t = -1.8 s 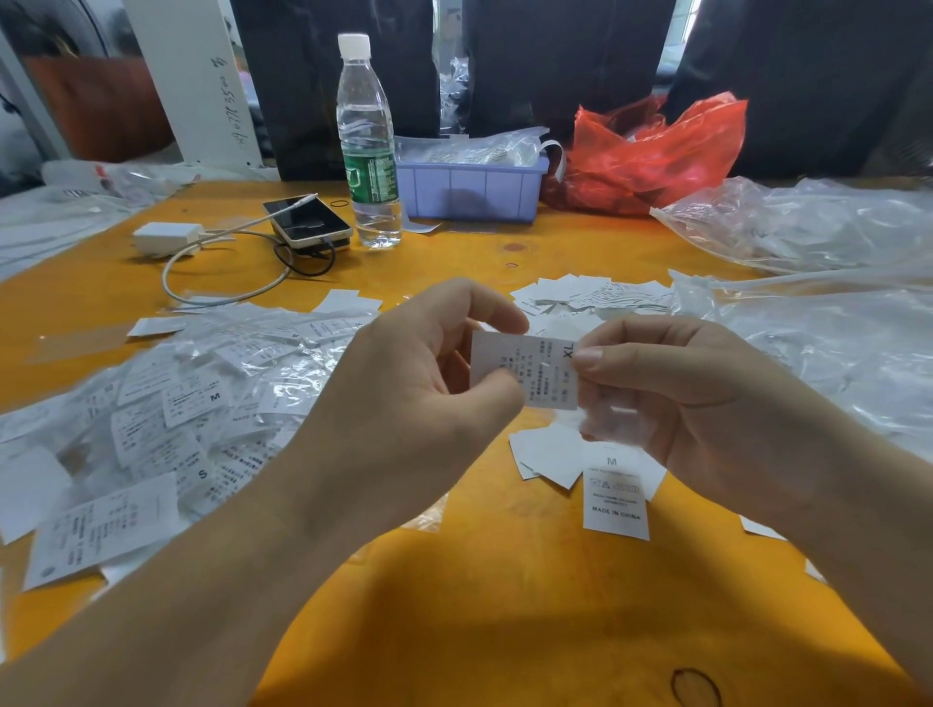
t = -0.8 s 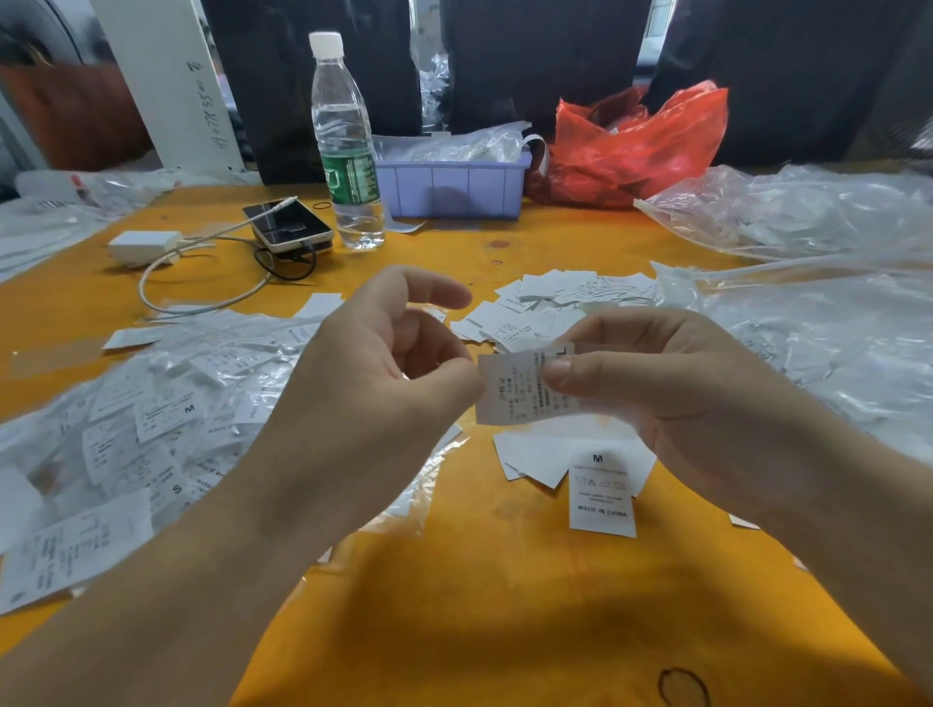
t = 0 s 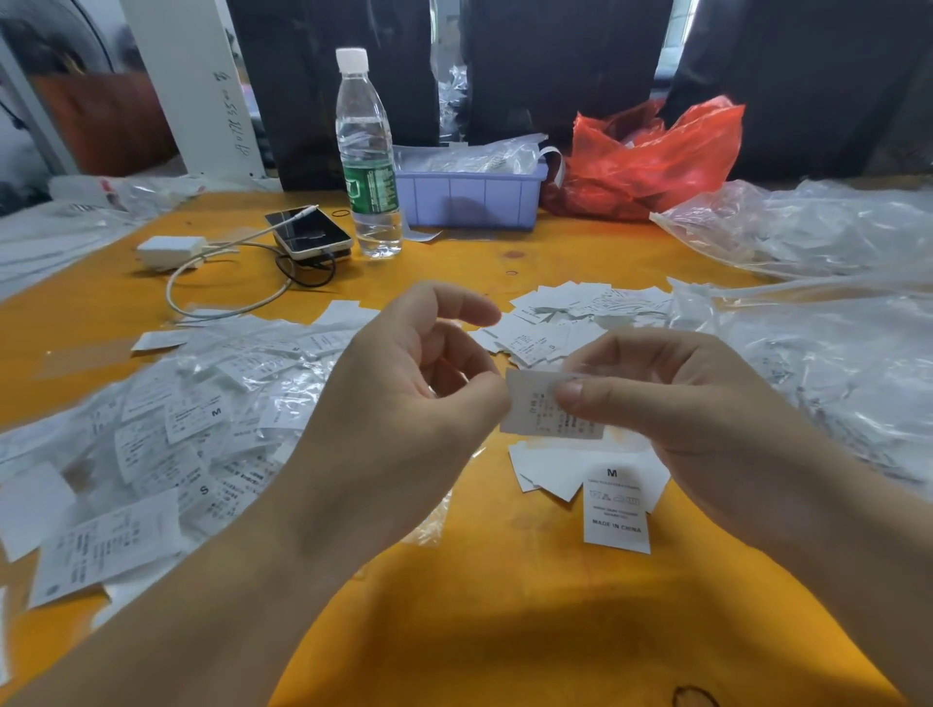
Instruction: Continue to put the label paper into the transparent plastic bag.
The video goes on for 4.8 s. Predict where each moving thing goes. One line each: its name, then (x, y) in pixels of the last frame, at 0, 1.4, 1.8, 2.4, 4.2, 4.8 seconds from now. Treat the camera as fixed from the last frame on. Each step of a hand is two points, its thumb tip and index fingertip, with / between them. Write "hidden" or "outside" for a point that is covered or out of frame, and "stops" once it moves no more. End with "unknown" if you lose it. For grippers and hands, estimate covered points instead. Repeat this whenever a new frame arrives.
white XL size label: (551, 404) (598, 419) (578, 433) hidden hidden hidden
small clear plastic bag: (571, 411) (598, 419) (573, 438) hidden hidden hidden
white L size label: (554, 468) (554, 468) (554, 468) (554, 468) (610, 464) (647, 473)
left hand: (501, 386)/(517, 321) (539, 407)/(556, 337) (542, 417)/(546, 411) (423, 370)/(416, 327) (573, 480)/(601, 469) (628, 471)/(655, 451)
right hand: (557, 400)/(556, 409) (552, 400)/(547, 400) (543, 419)/(537, 412) (545, 389)/(556, 379) (806, 385)/(768, 361) (860, 453)/(850, 418)

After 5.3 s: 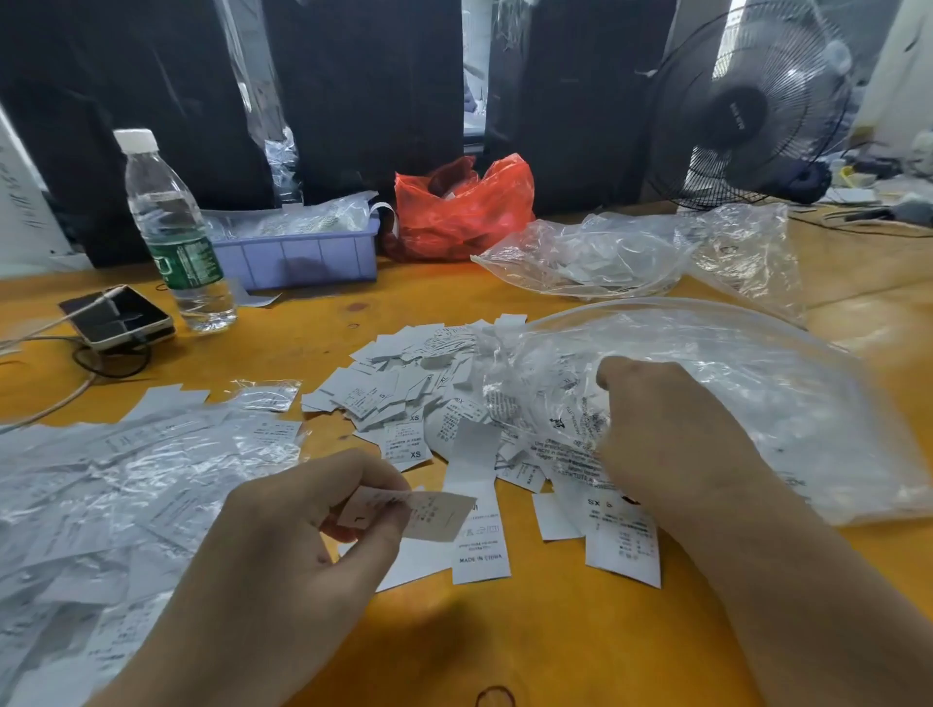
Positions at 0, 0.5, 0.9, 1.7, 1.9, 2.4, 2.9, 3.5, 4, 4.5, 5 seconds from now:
white L size label: (408, 513) (416, 500) (374, 500) (318, 494) (298, 496) (302, 481) (303, 505) (337, 434) (317, 445) (325, 425) (343, 400)
small clear plastic bag: hidden hidden (519, 474) (360, 472) (360, 467) (355, 457) (362, 454) (291, 413) (282, 425) (289, 415) (259, 419)
left hand: (405, 514)/(420, 491) (428, 521)/(433, 499) (398, 502)/(407, 446) (372, 468)/(391, 469) (368, 471)/(375, 463) (345, 451)/(370, 468) (328, 440)/(361, 469) (283, 405)/(294, 405) (289, 413)/(303, 425) (292, 417)/(300, 420) (287, 425)/(271, 392)
right hand: (622, 416)/(599, 385) (552, 380)/(536, 370) (471, 434)/(473, 425) (360, 469)/(357, 443) (336, 479)/(329, 445) (342, 437)/(360, 491) (365, 511)/(337, 482) (394, 431)/(371, 450) (374, 431)/(358, 444) (382, 414)/(366, 426) (395, 387)/(378, 396)

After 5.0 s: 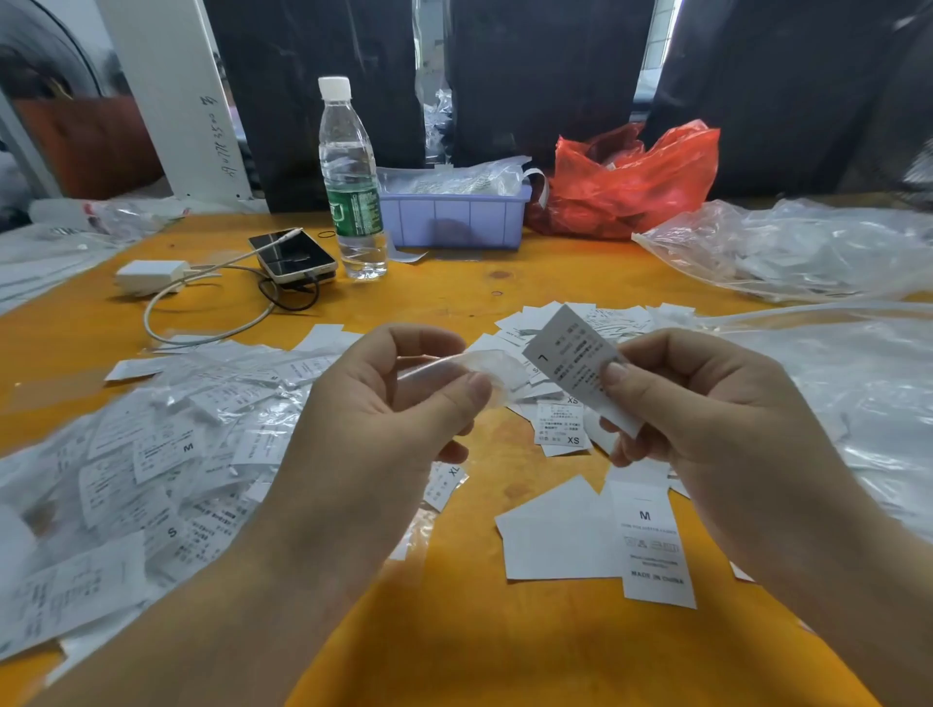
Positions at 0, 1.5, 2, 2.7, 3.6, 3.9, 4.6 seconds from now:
white L size label: (588, 370) (546, 434) (547, 434) (541, 433) (515, 407) (509, 407) (491, 427)
small clear plastic bag: (464, 373) (451, 369) (452, 372) (447, 366) (451, 362) (481, 395) (482, 420)
left hand: (496, 386)/(475, 348) (490, 392)/(475, 347) (492, 397)/(470, 341) (488, 397)/(472, 349) (506, 412)/(478, 350) (554, 433)/(505, 361) (560, 464)/(534, 406)
right hand: (605, 365)/(580, 371) (563, 426)/(542, 431) (561, 428)/(538, 432) (559, 434)/(539, 443) (554, 442)/(533, 447) (532, 444)/(529, 450) (539, 470)/(526, 434)

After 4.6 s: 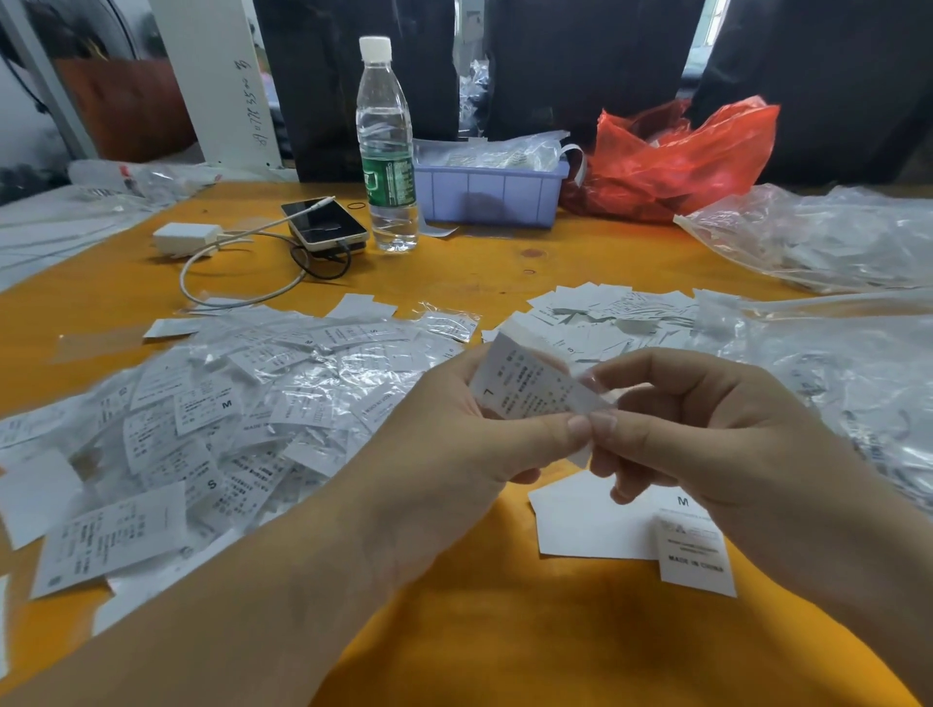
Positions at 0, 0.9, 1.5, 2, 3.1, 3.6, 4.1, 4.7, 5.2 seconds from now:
white L size label: (536, 398) (374, 362) hidden hidden hidden hidden hidden hidden hidden
small clear plastic bag: (528, 391) (376, 366) hidden hidden hidden hidden hidden hidden hidden
white S size label: (595, 531) (595, 531) (595, 531) (604, 521) (616, 397) hidden hidden hidden hidden
left hand: (607, 440)/(579, 381) (383, 358)/(395, 361) (665, 568)/(596, 484) (614, 517)/(610, 511) (639, 406)/(641, 395) unknown
right hand: (590, 443)/(574, 406) (595, 433)/(591, 448) (597, 442)/(600, 466) (592, 448)/(596, 472) (760, 333)/(735, 334) unknown

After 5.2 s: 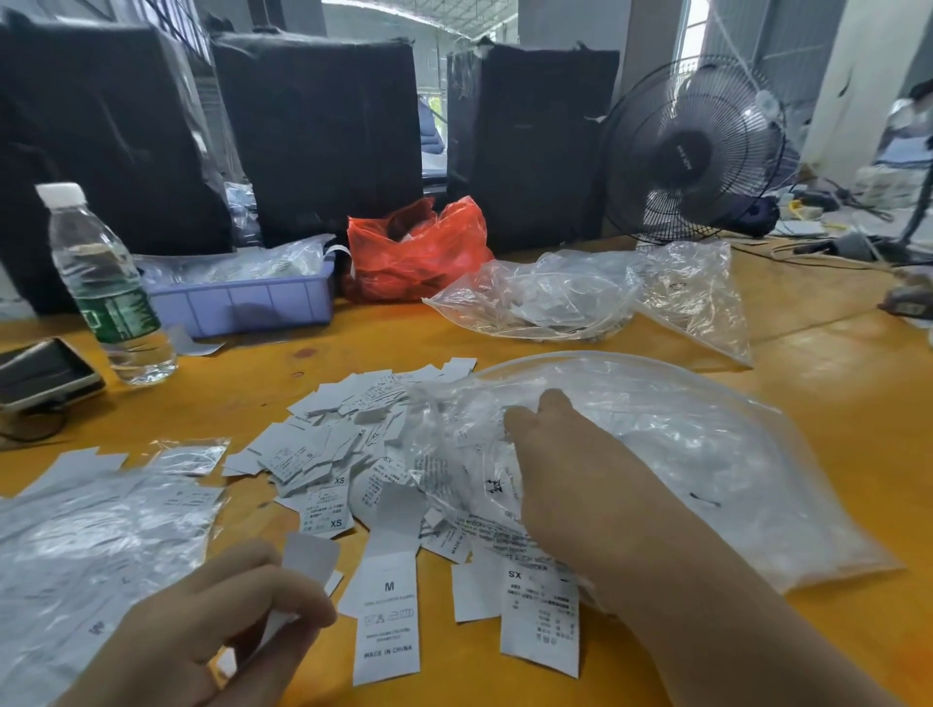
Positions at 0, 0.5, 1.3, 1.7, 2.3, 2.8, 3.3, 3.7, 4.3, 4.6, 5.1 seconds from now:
white S size label: hidden hidden (212, 588) (225, 546) (176, 561) (211, 573) (215, 522) (221, 514) (239, 458) (223, 511) (202, 541)
small clear plastic bag: hidden hidden (258, 525) (222, 537) (143, 494) (104, 514) (79, 519) (144, 521) (129, 579) (181, 599) (166, 596)

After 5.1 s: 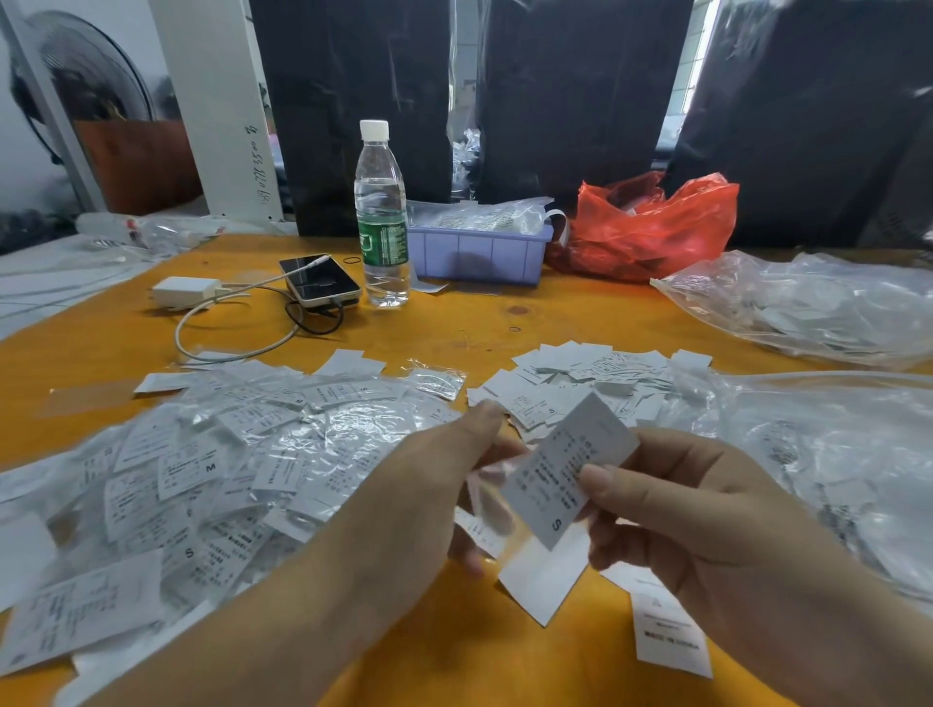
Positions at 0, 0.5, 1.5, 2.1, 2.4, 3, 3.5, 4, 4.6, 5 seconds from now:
white S size label: (570, 468) (594, 455) (617, 413) (604, 432) (618, 419) (612, 435) (612, 437) (619, 439) (604, 457) (575, 471)
small clear plastic bag: (499, 503) (519, 521) (533, 537) (532, 535) (536, 532) (534, 539) (527, 528) (521, 503) (523, 509) (525, 511)
left hand: (504, 420)/(549, 468) (538, 470)/(551, 479) (567, 502)/(570, 491) (556, 477)/(558, 492) (561, 486)/(559, 496) (564, 490)/(564, 501) (552, 469)/(563, 483) (549, 433)/(562, 486) (540, 431)/(577, 484) (538, 447)/(574, 489)
right hand: (580, 503)/(547, 483) (610, 459)/(594, 484) (633, 441)/(605, 451) (614, 462)/(574, 431) (630, 471)/(586, 413) (588, 494)/(585, 436) (579, 484)/(584, 439) (591, 471)/(587, 445) (603, 494)/(584, 475) (600, 447)/(604, 451)

